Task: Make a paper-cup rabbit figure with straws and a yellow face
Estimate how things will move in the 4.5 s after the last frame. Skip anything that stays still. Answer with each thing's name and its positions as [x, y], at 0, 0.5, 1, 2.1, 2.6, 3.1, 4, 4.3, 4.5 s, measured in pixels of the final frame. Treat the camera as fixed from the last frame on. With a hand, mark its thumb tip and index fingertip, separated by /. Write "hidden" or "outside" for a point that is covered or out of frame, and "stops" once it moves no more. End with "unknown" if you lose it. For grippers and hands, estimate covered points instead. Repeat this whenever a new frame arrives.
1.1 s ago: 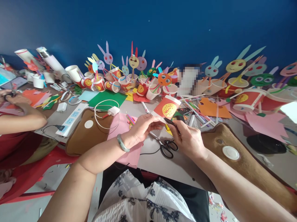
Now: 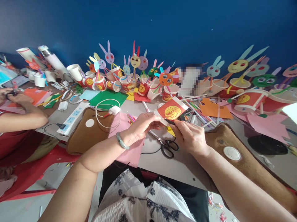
red paper cup with gold emblem: [171, 111] [171, 111] [171, 112] [169, 117] [172, 118] [168, 111] [163, 115] stops
small dark snips: [172, 123] [171, 123] [170, 123] hidden [189, 116] [193, 116] [172, 126] stops
left hand: [162, 116]/[161, 119] [165, 117]/[164, 120] [165, 117]/[163, 121] [163, 112]/[157, 122] [165, 113]/[158, 122] [160, 111]/[155, 116] [162, 117]/[163, 116] [161, 117]/[162, 116] [161, 118]/[163, 119]

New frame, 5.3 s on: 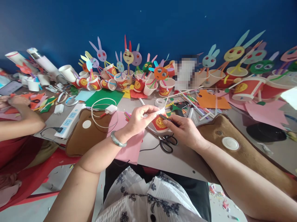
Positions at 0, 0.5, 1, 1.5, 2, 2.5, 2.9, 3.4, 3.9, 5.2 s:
red paper cup with gold emblem: [158, 121] [158, 120] [159, 120] [160, 120] [157, 122] [154, 123] [153, 126] [152, 128] [151, 130] [156, 123]
left hand: [160, 113]/[160, 112] [160, 110]/[158, 110] [159, 112]/[158, 110] [161, 113]/[159, 112] [158, 110]/[156, 108] [156, 110]/[156, 107] [157, 110]/[157, 107] [158, 112]/[157, 105] [159, 114]/[159, 106] [160, 118]/[160, 119]
right hand: [163, 121]/[169, 128] [165, 118]/[173, 125] [166, 120]/[170, 120] [167, 120]/[171, 122] [167, 120]/[172, 124] [166, 121]/[168, 123] [166, 121]/[170, 125] [166, 123]/[170, 128] [165, 124]/[171, 130] [164, 118]/[168, 124]

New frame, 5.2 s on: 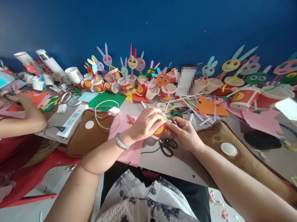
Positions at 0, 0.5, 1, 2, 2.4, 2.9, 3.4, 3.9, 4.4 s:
red paper cup with gold emblem: [158, 126] [160, 121] [157, 116] [157, 117] [159, 120] [162, 122] [163, 122] [154, 109] [134, 94]
small dark snips: [174, 121] [179, 117] [174, 118] [174, 124] [172, 122] [173, 121] [173, 121] [184, 113] [180, 117]
left hand: [162, 121]/[162, 122] [165, 126]/[163, 105] [161, 117]/[156, 104] [159, 120]/[155, 105] [161, 121]/[158, 107] [166, 122]/[158, 111] [167, 124]/[158, 111] [160, 117]/[149, 95] [144, 99]/[128, 86]
right hand: [166, 122]/[169, 128] [171, 119]/[173, 125] [170, 121]/[174, 123] [166, 124]/[173, 131] [167, 124]/[175, 131] [169, 122]/[174, 130] [169, 122]/[174, 129] [179, 115]/[179, 116] [176, 119]/[176, 112]

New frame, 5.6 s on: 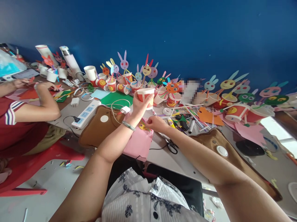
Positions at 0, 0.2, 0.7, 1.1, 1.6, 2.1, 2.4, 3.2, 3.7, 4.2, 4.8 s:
red paper cup with gold emblem: [146, 99] [147, 99] [158, 106] [168, 114] [172, 117] [171, 118] [171, 117] [172, 117] [171, 116] [172, 116] [175, 125]
bunch of colored straws: [146, 121] [154, 116] [195, 91] [204, 89] [200, 98] [202, 102] [209, 103] [203, 110] [199, 111] [191, 110] [183, 110]
left hand: [154, 92]/[145, 90] [154, 93]/[146, 91] [165, 105]/[159, 99] [175, 124]/[169, 107] [177, 129]/[171, 109] [180, 129]/[171, 109] [181, 131]/[172, 108] [180, 130]/[173, 108] [180, 126]/[174, 108] [181, 125]/[176, 108] [180, 130]/[175, 120]
right hand: [145, 126]/[149, 126] [151, 121]/[157, 123] [186, 97]/[190, 100] [187, 101]/[187, 100] [181, 107]/[183, 106] [178, 112]/[178, 112] [180, 115]/[180, 113] [177, 115]/[179, 115] [177, 113]/[178, 113] [174, 113]/[176, 114] [170, 116]/[176, 119]

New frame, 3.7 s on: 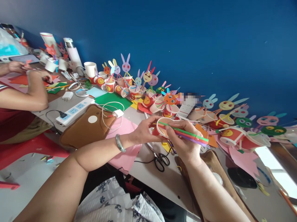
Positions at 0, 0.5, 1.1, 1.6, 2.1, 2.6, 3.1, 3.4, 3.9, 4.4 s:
red paper cup with gold emblem: [162, 128] [163, 129] [165, 139] [164, 136] [170, 149] [167, 137] [164, 126] [163, 127] [163, 129] [163, 132]
bunch of colored straws: [186, 134] [182, 131] [178, 128] [179, 128] [184, 131] [185, 127] [186, 131] [185, 129] [187, 127] [183, 128]
left hand: [168, 142]/[167, 120] [170, 140]/[169, 120] [169, 145]/[166, 133] [169, 140]/[167, 127] unknown
right hand: [168, 126]/[170, 127] [165, 125]/[167, 127] [161, 128]/[167, 132] [162, 126]/[167, 129] [166, 135]/[173, 137] [165, 125]/[172, 128] [167, 125]/[170, 127] [167, 126]/[170, 127] [168, 123]/[173, 124] [164, 127]/[168, 127]

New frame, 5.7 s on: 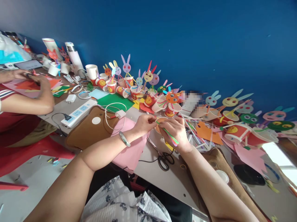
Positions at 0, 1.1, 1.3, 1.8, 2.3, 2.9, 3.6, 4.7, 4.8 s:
red paper cup with gold emblem: [161, 126] [161, 126] [163, 127] [165, 134] [172, 128] [170, 130] [163, 138] stops
bunch of colored straws: [170, 136] [169, 135] [172, 131] [181, 127] [190, 121] [189, 122] [179, 124] [176, 125] [176, 125]
yellow paper rabbit face: [159, 122] [159, 122] [159, 122] [159, 122] [159, 122] [156, 112] [158, 119] [150, 117] [147, 116]
left hand: [157, 124]/[159, 123] [158, 123]/[161, 122] [159, 123]/[161, 123] [161, 130]/[157, 128] [155, 132]/[160, 129] [153, 113]/[153, 112] [164, 123]/[158, 117] [155, 113]/[152, 115] [152, 113]/[148, 115]
right hand: [161, 125]/[160, 130] [160, 124]/[160, 128] [161, 123]/[162, 126] [162, 127]/[164, 127] [172, 118]/[174, 121] [172, 116]/[173, 122] [161, 121]/[161, 123] [158, 124]/[160, 127] [159, 124]/[160, 128]

